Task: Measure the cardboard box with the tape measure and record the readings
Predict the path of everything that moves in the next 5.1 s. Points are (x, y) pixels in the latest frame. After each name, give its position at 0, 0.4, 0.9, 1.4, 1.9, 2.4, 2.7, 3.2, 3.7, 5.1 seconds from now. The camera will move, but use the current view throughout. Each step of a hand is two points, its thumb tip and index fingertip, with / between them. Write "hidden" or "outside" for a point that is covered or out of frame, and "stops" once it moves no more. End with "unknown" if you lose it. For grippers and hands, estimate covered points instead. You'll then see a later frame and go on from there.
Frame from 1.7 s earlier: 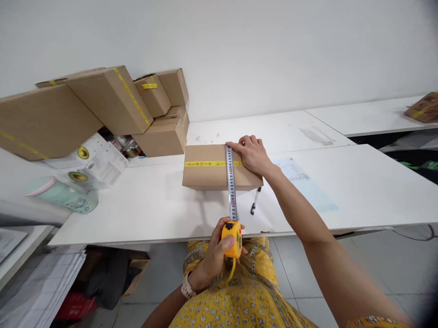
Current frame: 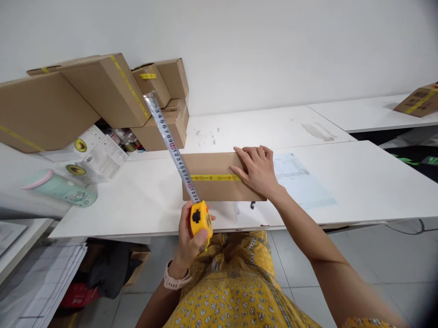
brown cardboard box with yellow tape: (224, 177) (219, 182) (222, 184) (222, 184) (220, 182) (219, 168) (223, 164) stops
yellow tape measure: (201, 221) (201, 226) (227, 254) (206, 208) (211, 182) (210, 164) (217, 156) stops
black and clear pen: (253, 205) (253, 205) (253, 205) (253, 205) (253, 205) (253, 205) (264, 185) (274, 197) (243, 201) (250, 205)
left hand: (206, 230)/(197, 204) (206, 231)/(199, 210) (231, 277)/(234, 233) (218, 218)/(195, 188) (226, 205)/(220, 179) (225, 186)/(217, 159) (230, 179)/(223, 150) (234, 223)/(239, 218) (236, 229)/(240, 220) (236, 228)/(240, 221)
right hand: (232, 166)/(233, 148) (233, 207)/(226, 195) (321, 170)/(297, 168) (276, 195)/(271, 186) (254, 197)/(251, 191) (255, 199)/(252, 194) (258, 195)/(263, 187) (281, 201)/(277, 193) (258, 202)/(244, 203) (238, 210)/(245, 215)

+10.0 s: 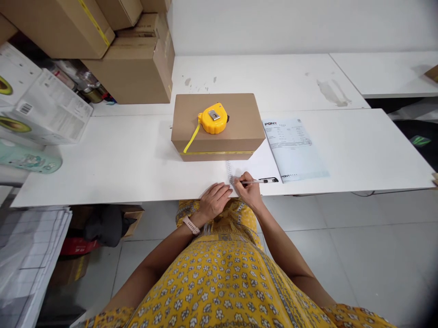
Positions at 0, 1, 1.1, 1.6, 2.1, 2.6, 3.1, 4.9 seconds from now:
black and clear pen: (259, 180) (260, 181) (260, 180) (260, 180) (261, 181) (260, 181) (254, 176) (252, 172)
left hand: (229, 198)/(233, 191) (229, 197)/(233, 191) (228, 197)/(233, 191) (229, 198)/(233, 191) (229, 198)/(234, 191) (228, 198)/(233, 191) (228, 197)/(232, 191) (237, 126)/(235, 100)
right hand: (235, 179)/(241, 185) (235, 180)/(241, 185) (236, 180)/(242, 185) (236, 180)/(242, 185) (236, 179)/(242, 185) (236, 180)/(242, 186) (262, 163)/(257, 153) (206, 118)/(200, 108)

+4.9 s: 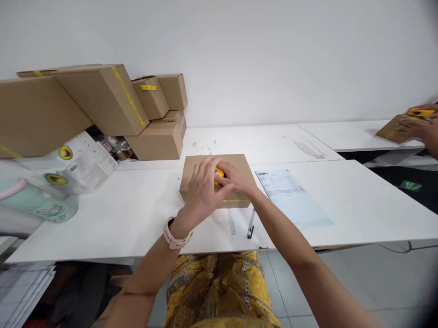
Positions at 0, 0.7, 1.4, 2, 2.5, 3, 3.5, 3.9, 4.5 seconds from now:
yellow tape measure: (219, 175) (209, 170) (168, 172) (166, 174) (167, 174) (205, 250) (226, 220) (225, 221) (174, 209)
left hand: (231, 184)/(229, 167) (213, 163)/(211, 163) (173, 164)/(173, 169) (168, 166)/(172, 170) (170, 167)/(175, 171) (212, 254)/(219, 230) (226, 207)/(232, 209) (229, 208)/(233, 209) (177, 207)/(174, 199)
right hand: (209, 175)/(205, 168) (221, 161)/(222, 169) (246, 166)/(248, 170) (240, 164)/(243, 165) (241, 165)/(246, 174) (231, 149)/(232, 154) (214, 152)/(216, 157) (213, 151)/(216, 157) (254, 177)/(245, 169)

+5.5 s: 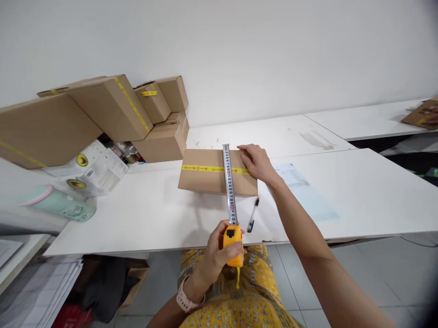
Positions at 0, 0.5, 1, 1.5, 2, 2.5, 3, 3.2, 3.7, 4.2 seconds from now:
brown cardboard box with yellow tape: (218, 171) (218, 173) (218, 174) (217, 174) (218, 173) (217, 188) (211, 176) (211, 172) stops
yellow tape measure: (233, 245) (213, 247) (212, 248) (212, 247) (171, 227) (171, 214) (180, 209) (178, 214) (216, 265) (199, 199)
left hand: (241, 243)/(239, 229) (218, 245)/(221, 228) (216, 246)/(220, 232) (216, 248)/(221, 232) (170, 235)/(172, 211) (174, 215)/(173, 201) (185, 208)/(180, 198) (184, 217)/(178, 201) (221, 287)/(226, 251) (208, 213)/(199, 186)
right hand: (243, 155)/(237, 150) (241, 156)/(228, 151) (233, 160)/(221, 152) (231, 161)/(221, 153) (237, 159)/(235, 147) (243, 193)/(257, 167) (237, 183)/(244, 162) (242, 185)/(249, 170) (288, 197)/(277, 193) (261, 199)/(262, 204)

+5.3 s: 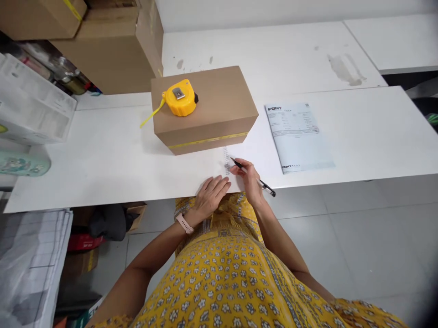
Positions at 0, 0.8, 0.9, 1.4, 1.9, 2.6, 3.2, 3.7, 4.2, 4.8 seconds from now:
black and clear pen: (254, 178) (235, 171) (234, 170) (234, 171) (234, 172) (240, 176) stops
right hand: (248, 164)/(236, 162) (232, 173)/(237, 178) stops

